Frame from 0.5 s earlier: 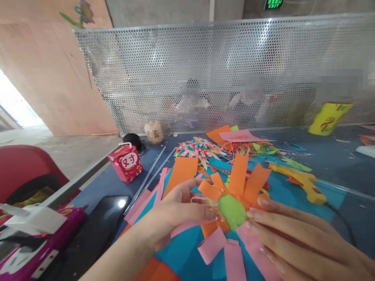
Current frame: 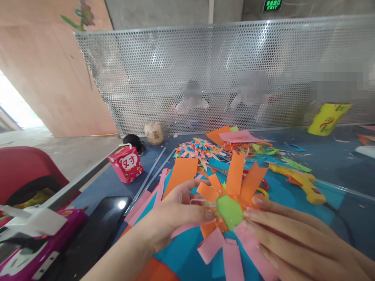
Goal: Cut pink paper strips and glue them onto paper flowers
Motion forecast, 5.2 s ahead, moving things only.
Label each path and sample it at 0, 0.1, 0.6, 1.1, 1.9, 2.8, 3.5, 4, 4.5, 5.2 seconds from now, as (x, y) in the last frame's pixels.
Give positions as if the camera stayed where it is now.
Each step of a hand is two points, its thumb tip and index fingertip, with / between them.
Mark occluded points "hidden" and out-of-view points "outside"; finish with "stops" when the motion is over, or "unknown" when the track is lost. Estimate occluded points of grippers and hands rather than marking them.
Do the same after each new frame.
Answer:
paper flower rosette: (229, 212) (231, 206) (225, 192) (224, 195) (221, 196) (237, 197) (204, 169) (192, 168) (195, 170) (199, 186)
yellow hot glue gun: (301, 180) (301, 180) (301, 180) (301, 180) (301, 180) (301, 180) (291, 171) (252, 150) (245, 159) (266, 151)
left hand: (213, 212)/(209, 184) (202, 186)/(209, 184) (201, 178)/(205, 179) (205, 184)/(209, 182) (213, 191)/(208, 186) (218, 200)/(217, 194) (205, 186)/(200, 181) (193, 178)/(192, 177) (195, 178)/(192, 176) (196, 183)/(174, 160)
right hand: (278, 255)/(252, 252) (266, 233)/(251, 228) (244, 184)/(244, 178) (242, 185)/(244, 181) (240, 189)/(242, 183) (259, 201)/(271, 194) (283, 170)/(298, 180) (256, 173)/(262, 150) (249, 177)/(253, 158) (263, 172)/(275, 154)

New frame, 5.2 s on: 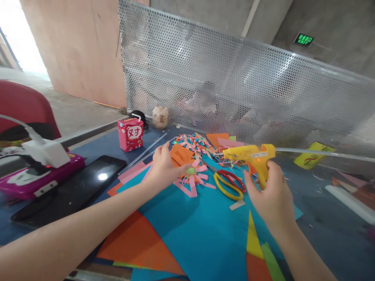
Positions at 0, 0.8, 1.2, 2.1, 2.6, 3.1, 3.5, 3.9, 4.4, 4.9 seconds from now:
paper flower rosette: (190, 170) (201, 173) (201, 173) (201, 173) (197, 172) (200, 171) (205, 168) (197, 166) (194, 150) (196, 153)
yellow hot glue gun: (254, 157) (298, 150) (307, 155) (299, 154) (268, 157) (268, 157) (265, 157) (260, 158) (252, 160) (237, 164)
left hand: (190, 165)/(176, 142) (226, 155)/(224, 157) (242, 156)/(239, 158) (217, 127)/(213, 129) (186, 161)/(178, 160) (186, 168)/(182, 158) (189, 159)/(187, 156) (191, 159)/(175, 143) (181, 149)/(168, 139) (186, 155)/(175, 146)
right hand: (246, 173)/(260, 161) (284, 163)/(300, 157) (295, 166)/(309, 164) (285, 166)/(302, 163) (262, 170)/(273, 163) (262, 169)/(273, 163) (259, 170)/(270, 164) (255, 171)/(267, 163) (242, 174)/(258, 163) (235, 177)/(245, 166)

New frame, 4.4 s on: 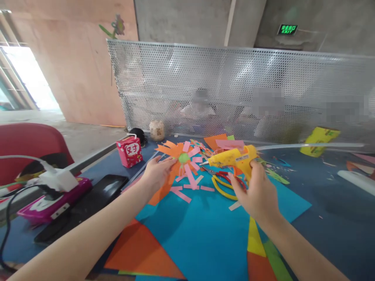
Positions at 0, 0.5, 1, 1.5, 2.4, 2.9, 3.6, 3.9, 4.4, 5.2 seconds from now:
yellow hot glue gun: (238, 158) (226, 165) (226, 165) (225, 165) (225, 165) (225, 165) (223, 167) (223, 166) (263, 158) (266, 185)
left hand: (174, 158)/(163, 151) (179, 164)/(168, 157) (182, 164)/(170, 155) (180, 164)/(169, 157) (182, 165)/(173, 158) (180, 164)/(170, 158) (180, 164)/(169, 158) (176, 162)/(166, 157) (173, 160)/(168, 156) (177, 161)/(171, 158)
right hand: (232, 173)/(245, 161) (226, 177)/(234, 166) (227, 177)/(232, 166) (227, 177)/(231, 166) (227, 176)/(232, 167) (228, 177)/(232, 168) (228, 178)/(230, 170) (229, 178)/(231, 170) (258, 167)/(272, 166) (208, 188)/(206, 192)

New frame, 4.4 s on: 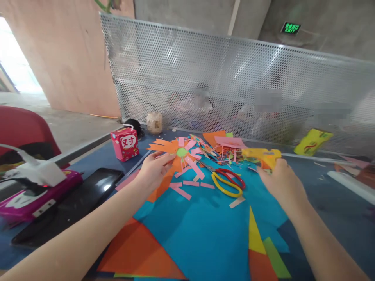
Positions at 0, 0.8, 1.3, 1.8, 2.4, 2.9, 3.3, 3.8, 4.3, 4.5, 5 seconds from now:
paper flower rosette: (182, 153) (186, 154) (191, 158) (192, 158) (192, 159) (198, 161) (200, 163) (198, 163) (200, 164) (200, 165) (202, 167)
yellow hot glue gun: (264, 157) (273, 186) stops
left hand: (173, 155)/(168, 151) (178, 157)/(172, 153) (186, 160)/(173, 155) (186, 159)/(172, 156) (186, 160)/(171, 157) (191, 164)/(179, 154) (193, 166)/(180, 158) (192, 165)/(179, 160) (193, 166)/(180, 161) (194, 166)/(180, 162) (195, 168)/(181, 164)
right hand: (259, 166)/(272, 165) (210, 186)/(208, 190) (209, 188)/(212, 196) (215, 182)/(213, 193) (209, 194)/(210, 201) (210, 181)/(208, 193) (208, 182)/(211, 193) (210, 185)/(214, 194) (208, 184)/(213, 193) (207, 183)/(210, 191) (207, 184)/(210, 192)

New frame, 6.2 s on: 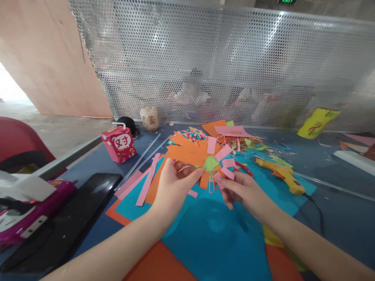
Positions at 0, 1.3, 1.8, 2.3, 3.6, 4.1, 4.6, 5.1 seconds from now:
paper flower rosette: (210, 164) (225, 174) (219, 187) (217, 190) (217, 191) (217, 191) (217, 190) (218, 185)
left hand: (204, 168)/(184, 166) (192, 151)/(193, 149) (202, 163)/(203, 158) (202, 165)/(202, 164) (202, 166)/(203, 162) (201, 162)/(203, 161) (201, 160)/(203, 166) (200, 164)/(197, 160)
right hand: (216, 177)/(224, 188) (239, 169)/(250, 177) (230, 180)/(237, 180) (230, 183)/(240, 184) (229, 183)/(240, 186) (230, 183)/(243, 186) (229, 182)/(243, 186) (231, 177)/(243, 183)

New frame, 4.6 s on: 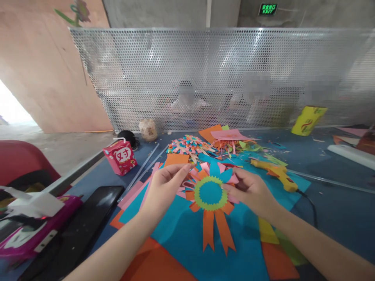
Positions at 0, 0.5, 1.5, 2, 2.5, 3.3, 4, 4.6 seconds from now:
paper flower rosette: (210, 193) (211, 189) (210, 192) (210, 190) (213, 173) (213, 191) (210, 192) (183, 161)
left hand: (193, 167)/(196, 172) (193, 170)/(190, 166) (199, 176)/(192, 161) (194, 169)/(192, 157) (180, 160)/(182, 159) (211, 202)/(208, 177) (211, 207)/(207, 180) (181, 161)/(176, 156)
right hand: (221, 185)/(234, 187) (223, 180)/(235, 185) (221, 184)/(230, 186) (221, 182)/(232, 185) (227, 174)/(232, 174) (230, 189)/(225, 185) (229, 189)/(222, 188) (232, 169)/(226, 158)

